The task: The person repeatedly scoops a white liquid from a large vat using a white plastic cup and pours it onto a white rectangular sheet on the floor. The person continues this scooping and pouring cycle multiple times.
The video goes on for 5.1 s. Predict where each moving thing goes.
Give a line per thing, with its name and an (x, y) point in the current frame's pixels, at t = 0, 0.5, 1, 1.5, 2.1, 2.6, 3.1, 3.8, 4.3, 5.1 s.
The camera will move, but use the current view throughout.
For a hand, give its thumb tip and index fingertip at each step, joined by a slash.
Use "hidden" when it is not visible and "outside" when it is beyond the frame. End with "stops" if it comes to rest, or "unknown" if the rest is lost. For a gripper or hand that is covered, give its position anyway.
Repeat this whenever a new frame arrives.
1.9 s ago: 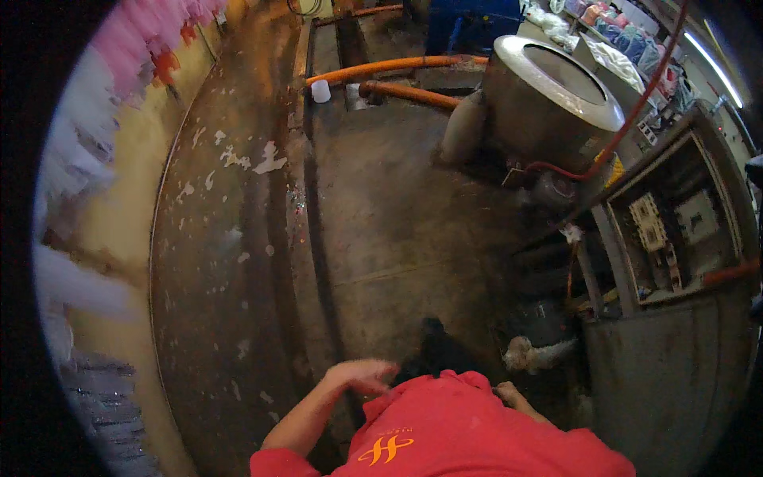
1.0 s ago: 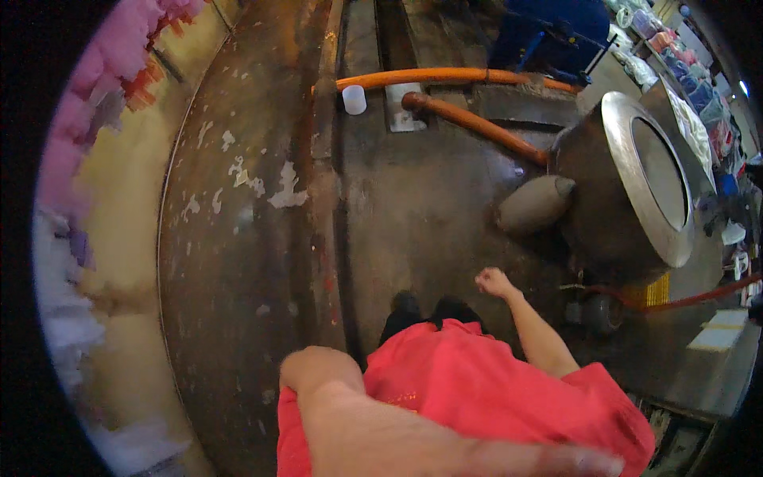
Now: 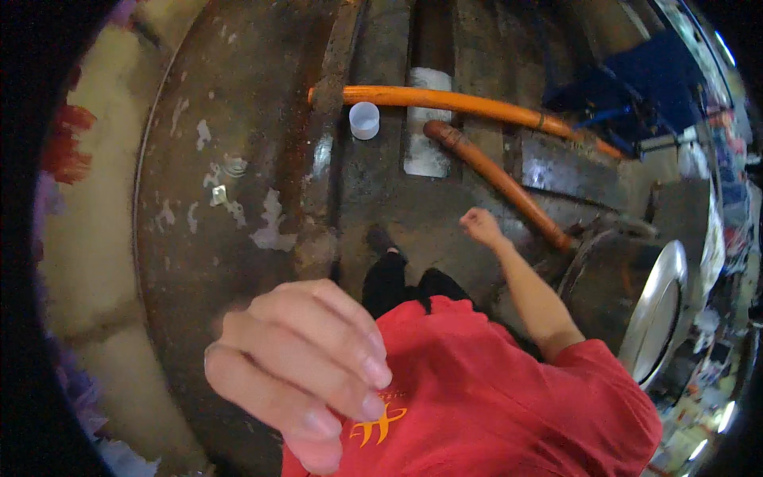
white plastic cup: (364, 120) (364, 120) (369, 121) (424, 157) (426, 155) (416, 143) (353, 89) (314, 69) (425, 153) (425, 155)
left hand: (318, 475)/(330, 431) (324, 102)/(347, 97) (367, 138)/(378, 137) (407, 186)/(406, 183) (383, 189)/(380, 184) (394, 176)/(393, 169) (396, 187)/(392, 188) (395, 195)/(392, 196) (394, 197)/(388, 198) (387, 192)/(381, 195)
right hand: (462, 219)/(466, 223) (397, 156)/(400, 150) (377, 132)/(379, 124) (428, 164)/(431, 156) (424, 165)/(425, 160) (421, 151)/(423, 143) (342, 103)/(338, 99) (319, 82)/(323, 70) (428, 162)/(429, 154) (422, 163)/(425, 159)

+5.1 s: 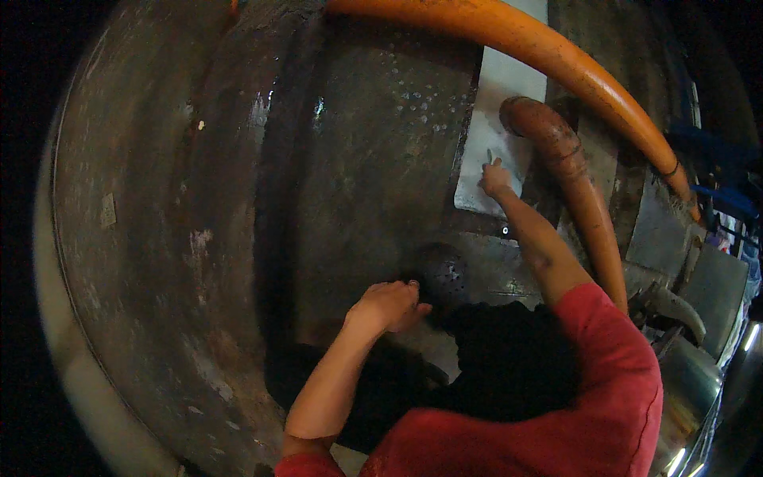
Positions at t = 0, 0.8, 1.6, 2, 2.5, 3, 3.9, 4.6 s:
white plastic cup: (486, 165) (468, 39) hidden (507, 128) (500, 189) (484, 172) (448, 13) hidden
left hand: (429, 309)/(408, 295) (449, 299)/(433, 287) (446, 295)/(437, 287) (461, 310)/(445, 298) (453, 312)/(433, 301) (440, 304)/(420, 288) (457, 306)/(444, 294) (461, 294)/(462, 283)
right hand: (482, 183)/(487, 173) (505, 40)/(521, 14) unknown

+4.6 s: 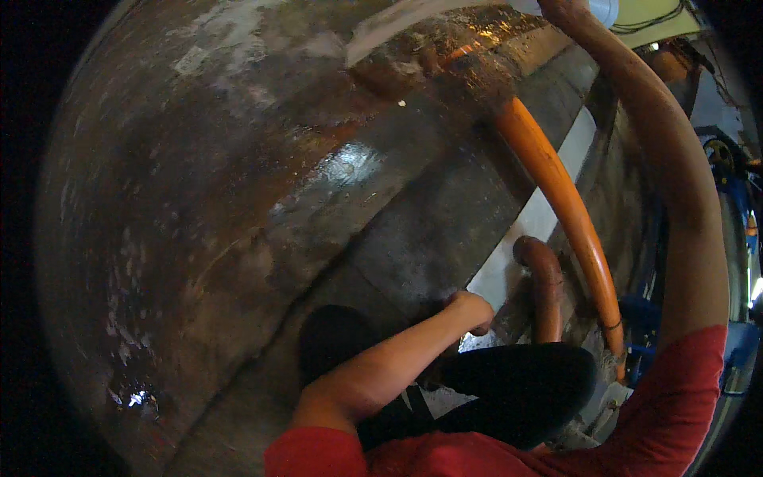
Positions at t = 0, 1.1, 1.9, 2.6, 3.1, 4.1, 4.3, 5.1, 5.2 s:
white plastic cup: (590, 11) (486, 286) (499, 280) (568, 110) (593, 19) (483, 283) (477, 272) (561, 197) (564, 162)
left hand: (471, 330)/(469, 326) (467, 335)/(451, 319) (535, 375)/(566, 354) (528, 405)/(576, 371) (520, 404)/(568, 370) (541, 404)/(559, 389) (547, 404)/(563, 386) (541, 405)/(569, 388) (538, 406)/(568, 386)
right hand: outside (483, 303)/(494, 288) (501, 289)/(512, 288) (561, 88)/(566, 76) (542, 11)/outside (477, 289)/(481, 279) (468, 283)/(473, 273) (577, 211)/(587, 204) (576, 164)/(590, 153)

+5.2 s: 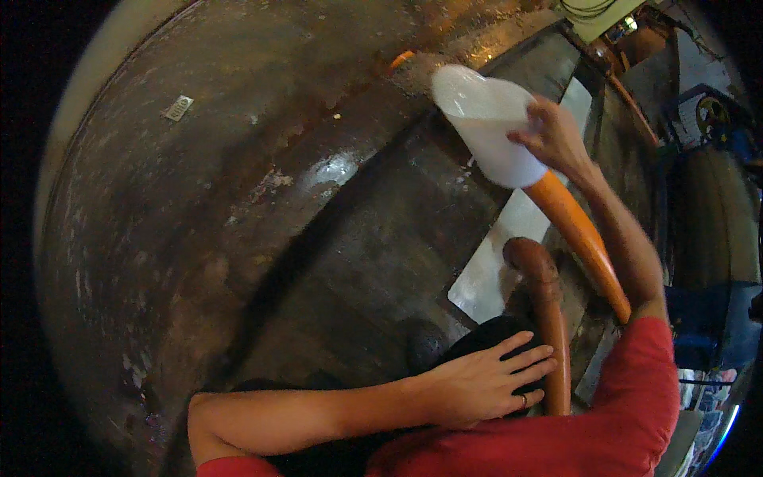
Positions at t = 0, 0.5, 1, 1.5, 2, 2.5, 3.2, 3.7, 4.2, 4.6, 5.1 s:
white plastic cup: (502, 135) outside (489, 194) (480, 298) (478, 281) (509, 265) (483, 17) (458, 36) (704, 329) (722, 357) (522, 268)
left hand: (502, 415)/(541, 390) (494, 407)/(536, 391) (483, 416)/(527, 395) (507, 426)/(534, 410) (514, 422)/(536, 407) (502, 423)/(529, 406) (489, 420)/(533, 400) (509, 425)/(539, 366) outside/(470, 430) outside/(593, 434) (519, 421)/(521, 372)
right hand: (516, 132)/(530, 118) (413, 2)/outside (503, 198)/(527, 189) (478, 309)/(484, 296) (467, 293)/(472, 285) (518, 279)/(531, 279) (417, 38)/(422, 19) (484, 45)/(505, 58) (697, 351)/(688, 358) (718, 373)/(705, 383) (527, 298)/(539, 293)

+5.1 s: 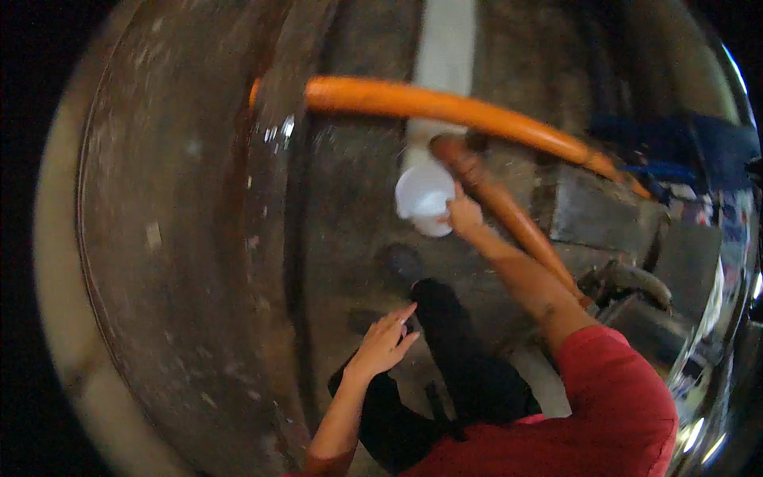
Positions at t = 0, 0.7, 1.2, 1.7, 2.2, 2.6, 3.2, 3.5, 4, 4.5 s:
white plastic cup: (428, 199) (430, 204) (420, 191) (400, 173) (283, 87) (241, 59) (422, 204) (425, 200) (418, 193) (398, 167)
left hand: (414, 336)/(410, 306) (365, 312)/(367, 289) (384, 320)/(389, 297) (411, 317)/(414, 295) (402, 296)/(404, 276) (396, 303)/(398, 283) (385, 323)/(388, 299) (360, 309)/(355, 276) (318, 317)/(305, 296) (325, 310)/(314, 292)
right hand: (440, 222)/(451, 211) (425, 207)/(425, 196) (420, 200)/(426, 188) (412, 176)/(421, 164) (259, 104)/(253, 96) (238, 86)/(231, 76) (425, 213)/(430, 197) (426, 206)/(425, 198) (415, 203)/(419, 194) (408, 172)/(423, 166)

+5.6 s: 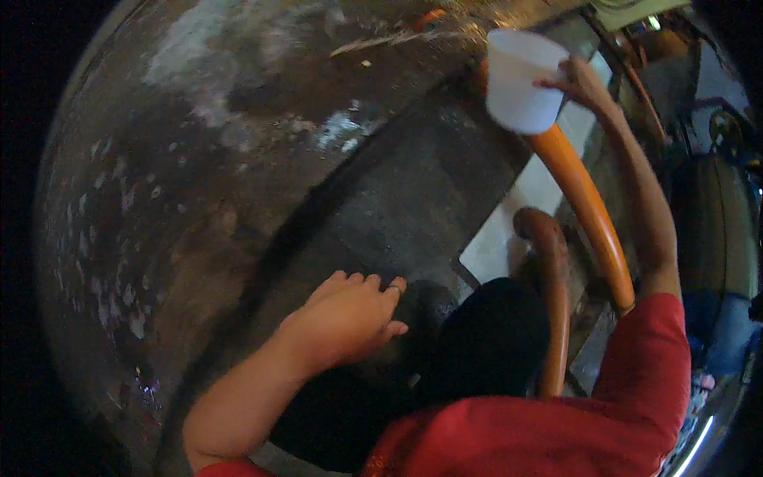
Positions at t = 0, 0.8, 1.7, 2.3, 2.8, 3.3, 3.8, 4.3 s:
white plastic cup: (525, 81) (483, 267) (523, 218) (531, 38) outside (513, 238) (486, 263) (486, 254)
left hand: (399, 330)/(395, 282) (399, 332)/(394, 289) (397, 339)/(391, 292) (428, 371)/(428, 322) (427, 378)/(428, 328) (408, 359)/(406, 311) (413, 330)/(405, 287) (413, 335)/(407, 291)
right hand: (537, 84)/(566, 82) (480, 274)/(482, 261) (531, 232)/(543, 236) (510, 27)/(511, 17) outside (518, 250)/(537, 234) (474, 257)/(475, 252) (475, 252)/(484, 243)

